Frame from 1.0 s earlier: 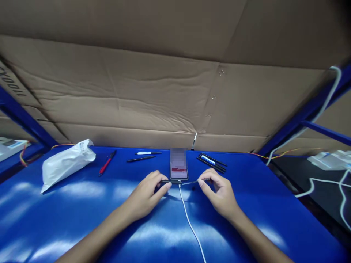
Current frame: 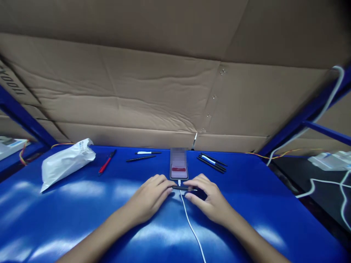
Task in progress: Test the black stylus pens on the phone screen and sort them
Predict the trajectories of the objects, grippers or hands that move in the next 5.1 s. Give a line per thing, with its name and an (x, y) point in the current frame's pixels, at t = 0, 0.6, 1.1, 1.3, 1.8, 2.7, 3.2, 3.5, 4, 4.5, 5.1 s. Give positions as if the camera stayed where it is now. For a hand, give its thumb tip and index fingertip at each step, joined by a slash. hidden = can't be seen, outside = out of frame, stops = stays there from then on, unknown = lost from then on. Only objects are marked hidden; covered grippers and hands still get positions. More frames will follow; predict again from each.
black stylus pen: (178, 188) (178, 185) (177, 184) (179, 185) (179, 186) (180, 190) (180, 193) (174, 188) (172, 187) (166, 176) (145, 161)
left hand: (171, 189)/(177, 187) (170, 188)/(176, 184) (168, 186)/(173, 183) (169, 188)/(175, 185) (171, 190)/(177, 187) (171, 193)/(177, 192) (173, 195)/(179, 194) (173, 187)/(171, 183) (167, 176)/(165, 164) (165, 175)/(166, 174) (144, 163)/(145, 157)
right hand: (187, 193)/(184, 187) (192, 189)/(189, 187) (193, 186)/(190, 185) (192, 185)/(190, 184) (190, 186)/(187, 185) (188, 189)/(189, 197) (187, 188)/(196, 203) (187, 186)/(189, 205) (182, 195)/(182, 211) (202, 170)/(200, 180) (217, 171)/(217, 169)

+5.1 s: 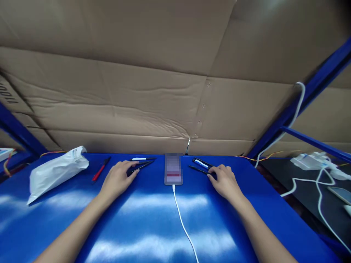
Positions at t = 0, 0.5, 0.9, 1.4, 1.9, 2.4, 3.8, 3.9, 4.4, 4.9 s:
black stylus pen: (202, 171) (174, 190) (173, 193) (173, 192) (174, 193) (171, 196) (162, 209) (161, 205) (160, 206) (160, 207)
black pen tip section: hidden hidden hidden hidden hidden (186, 195) (192, 194) (193, 194) (195, 190) (194, 193)
left hand: (139, 169)/(140, 163) (164, 200)/(170, 182) (163, 195)/(170, 192) (165, 192)/(169, 194) (166, 195)/(169, 197) (166, 193)/(158, 206) (165, 198)/(162, 204) (164, 197)/(162, 201) (162, 197)/(160, 203) (161, 198)/(159, 204)
right hand: (210, 174)/(209, 173) (187, 184)/(190, 195) (184, 189)/(188, 200) (183, 188)/(188, 199) (183, 189)/(188, 199) (183, 197)/(183, 197) (183, 191)/(182, 197) (183, 191)/(182, 197) (184, 188)/(184, 193) (183, 192)/(181, 195)

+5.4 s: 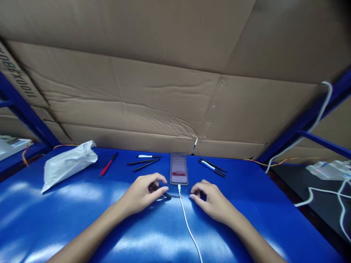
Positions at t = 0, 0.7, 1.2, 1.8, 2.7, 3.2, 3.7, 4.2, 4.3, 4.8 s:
black stylus pen: (160, 191) (176, 200) (173, 194) (180, 188) (194, 186) (188, 191) (182, 190) (177, 215) (177, 215) (175, 219)
black pen tip section: (200, 194) (191, 196) (185, 197) stops
left hand: (167, 188)/(166, 185) (173, 199)/(175, 198) (171, 196)/(173, 195) (167, 189)/(170, 186) (165, 185)/(163, 188) (166, 186)/(171, 182) (168, 187)/(173, 183) (168, 223)/(168, 214) (171, 213)/(170, 208) (173, 196)/(175, 198)
right hand: (192, 194)/(191, 196) (185, 206)/(180, 201) (186, 207)/(182, 195) (195, 193)/(189, 191) (188, 193)/(187, 196) (194, 196)/(186, 192) (194, 198)/(185, 194) (188, 220)/(188, 220) (185, 218)/(185, 217) (180, 206)/(177, 209)

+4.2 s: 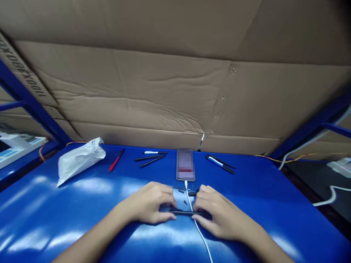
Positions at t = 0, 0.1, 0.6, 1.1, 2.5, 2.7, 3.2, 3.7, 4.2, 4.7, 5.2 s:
small black pen clicker: (185, 202) (185, 202) (185, 203) (186, 199) (192, 185) (193, 185) (191, 188) (187, 197) (187, 197) (188, 195) (188, 199)
left hand: (176, 219)/(176, 210) (178, 209)/(178, 204) (180, 193)/(182, 194) (180, 191)/(180, 193) (185, 204)/(185, 204) (183, 196)/(184, 197) (183, 190)/(183, 189) (186, 200)/(182, 200) (187, 201)/(183, 201) (185, 198)/(189, 196) (188, 205)/(189, 200)
right hand: (196, 217)/(197, 217) (193, 214)/(192, 213) (188, 203)/(184, 206) (188, 200)/(185, 204) (194, 186)/(190, 186) (195, 186)/(191, 186) (195, 187)/(190, 188) (192, 197)/(188, 199) (192, 199)/(188, 202) (193, 197)/(187, 197) (193, 199)/(189, 201)

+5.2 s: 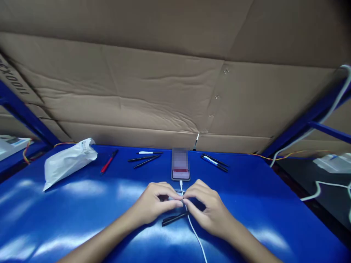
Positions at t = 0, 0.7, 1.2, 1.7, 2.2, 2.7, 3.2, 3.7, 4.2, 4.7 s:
black stylus pen: (177, 218) (177, 218) (177, 218) (177, 218) (177, 218) (177, 218) (177, 218) (182, 204) (183, 193) (178, 185)
black pen tip section: (187, 194) (187, 194) (187, 194) (190, 199) (193, 203) (193, 203) (193, 203) hidden hidden hidden
left hand: (182, 205)/(184, 199) (172, 189)/(172, 191) (172, 189)/(173, 190) (172, 188)/(173, 190) (172, 189)/(173, 190) (175, 191)/(175, 193) (176, 195)/(176, 194) (176, 208)/(175, 206) (173, 197)/(174, 194) (170, 186)/(172, 188)
right hand: (187, 199)/(183, 201) (200, 190)/(191, 183) (195, 194)/(186, 189) (194, 189)/(190, 190) (192, 190)/(190, 192) (188, 192)/(187, 194) (196, 191)/(193, 192) (200, 202)/(197, 201) (200, 194)/(195, 194) (192, 194)/(188, 186)

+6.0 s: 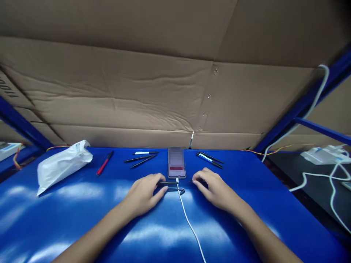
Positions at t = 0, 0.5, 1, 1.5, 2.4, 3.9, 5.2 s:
black stylus pen: (168, 183) (172, 186) (173, 187) (174, 190) (165, 178) (176, 185) (176, 182)
thin pen refill: (173, 191) (173, 191) hidden hidden (190, 174) hidden hidden
black pen tip section: (186, 198) (186, 198) (186, 198) (186, 198) (186, 198) (186, 198) (193, 180)
left hand: (166, 187)/(164, 185) (170, 192)/(168, 190) (169, 189)/(167, 190) (170, 193)/(169, 193) (166, 182)/(161, 181) (168, 186)/(174, 185) (168, 186)/(173, 182)
right hand: (196, 181)/(193, 184) (191, 187)/(188, 191) (191, 188)/(188, 191) (187, 191)/(183, 193) (199, 174)/(200, 179) (189, 187)/(188, 191) (191, 178)/(190, 179)

